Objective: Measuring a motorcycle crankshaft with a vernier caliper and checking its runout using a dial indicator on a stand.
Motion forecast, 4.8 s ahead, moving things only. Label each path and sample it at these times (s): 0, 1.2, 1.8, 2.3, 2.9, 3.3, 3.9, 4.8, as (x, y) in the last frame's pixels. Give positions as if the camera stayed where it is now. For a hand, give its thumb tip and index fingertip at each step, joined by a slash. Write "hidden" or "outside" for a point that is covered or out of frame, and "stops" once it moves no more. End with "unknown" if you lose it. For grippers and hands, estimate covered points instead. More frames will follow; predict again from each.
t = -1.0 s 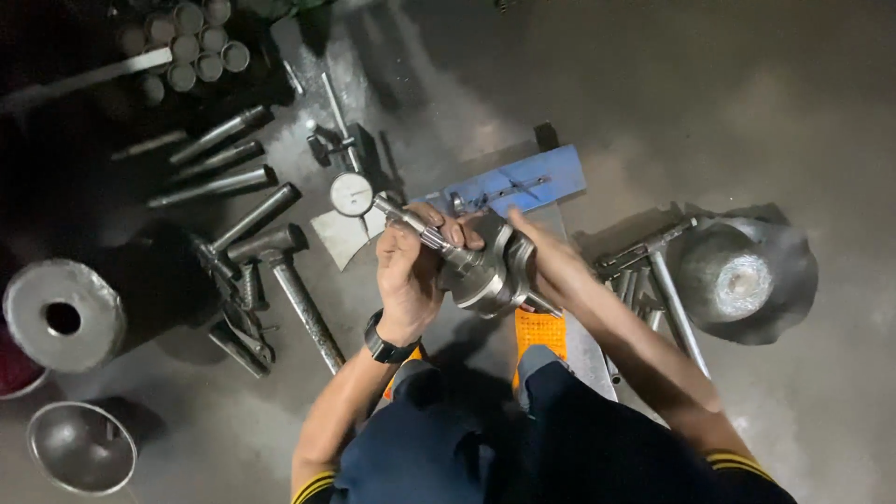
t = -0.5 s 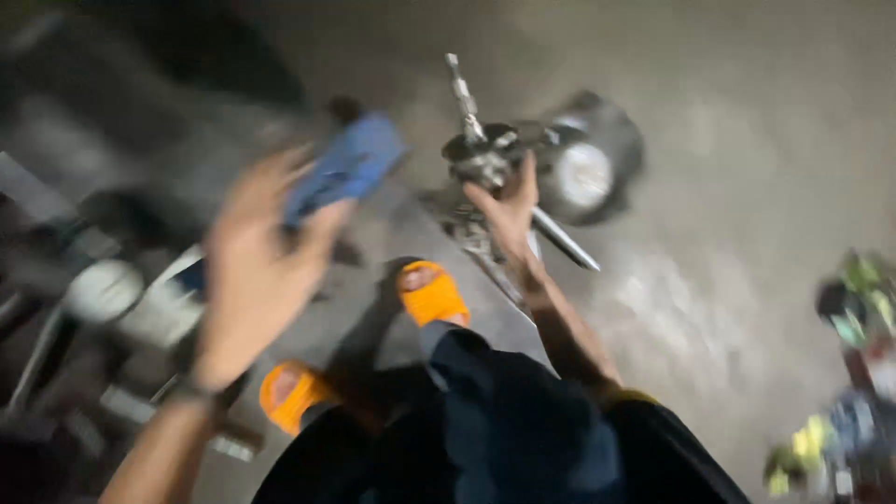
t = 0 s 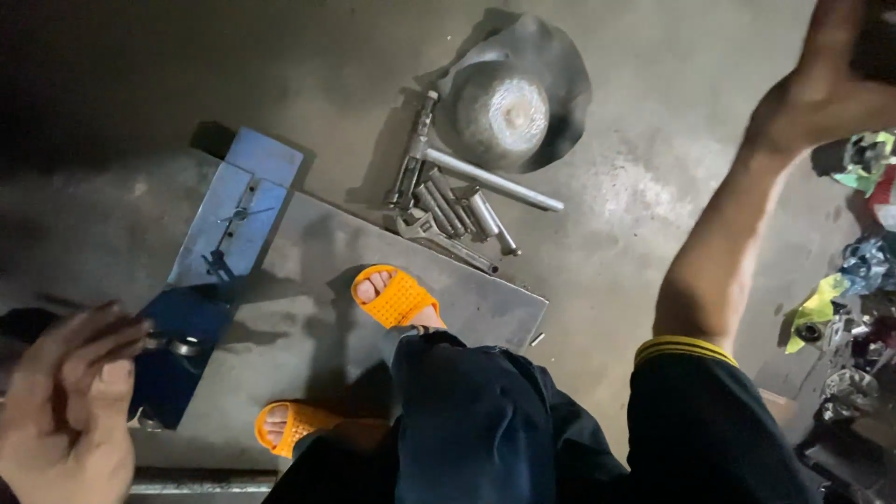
steel motorcycle crankshaft: hidden (147, 408) (152, 376) (191, 344) (172, 359) (207, 332) (192, 340) (201, 339)
left hand: (124, 352)/(102, 310) (122, 485)/(137, 488) (135, 437)/(144, 435) (232, 411)/(228, 394) (242, 404)/(242, 388) stops
right hand: outside/(875, 2) (197, 349)/(172, 335) (189, 326)/(167, 319) (195, 285)/(215, 292) (164, 314)/(170, 289) (223, 276)/(224, 269) (232, 307)/(175, 271) (227, 296)/(208, 268)

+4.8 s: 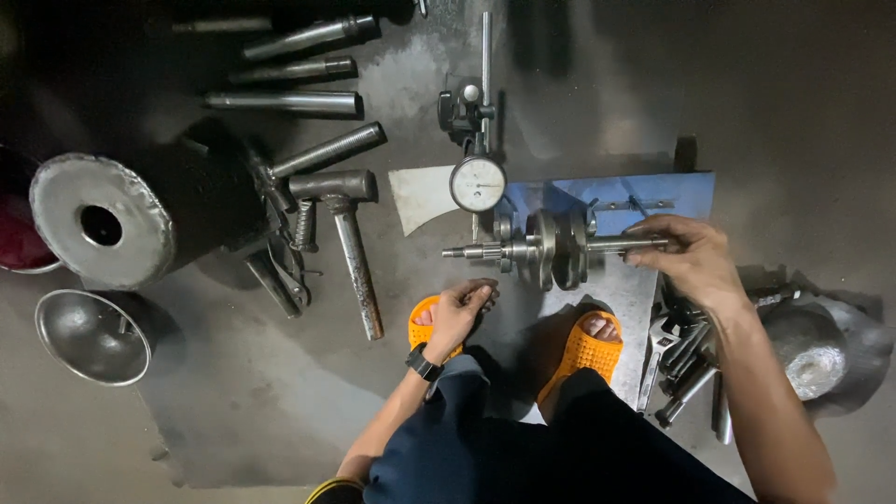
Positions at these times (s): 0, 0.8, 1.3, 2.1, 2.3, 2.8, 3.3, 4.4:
right hand: (630, 263)/(636, 233) (637, 243)/(637, 235) (634, 259)/(638, 236) (636, 264)/(639, 215) (637, 257)/(639, 220) (643, 242)/(643, 230) (654, 231)/(648, 235) (647, 248)/(648, 224)

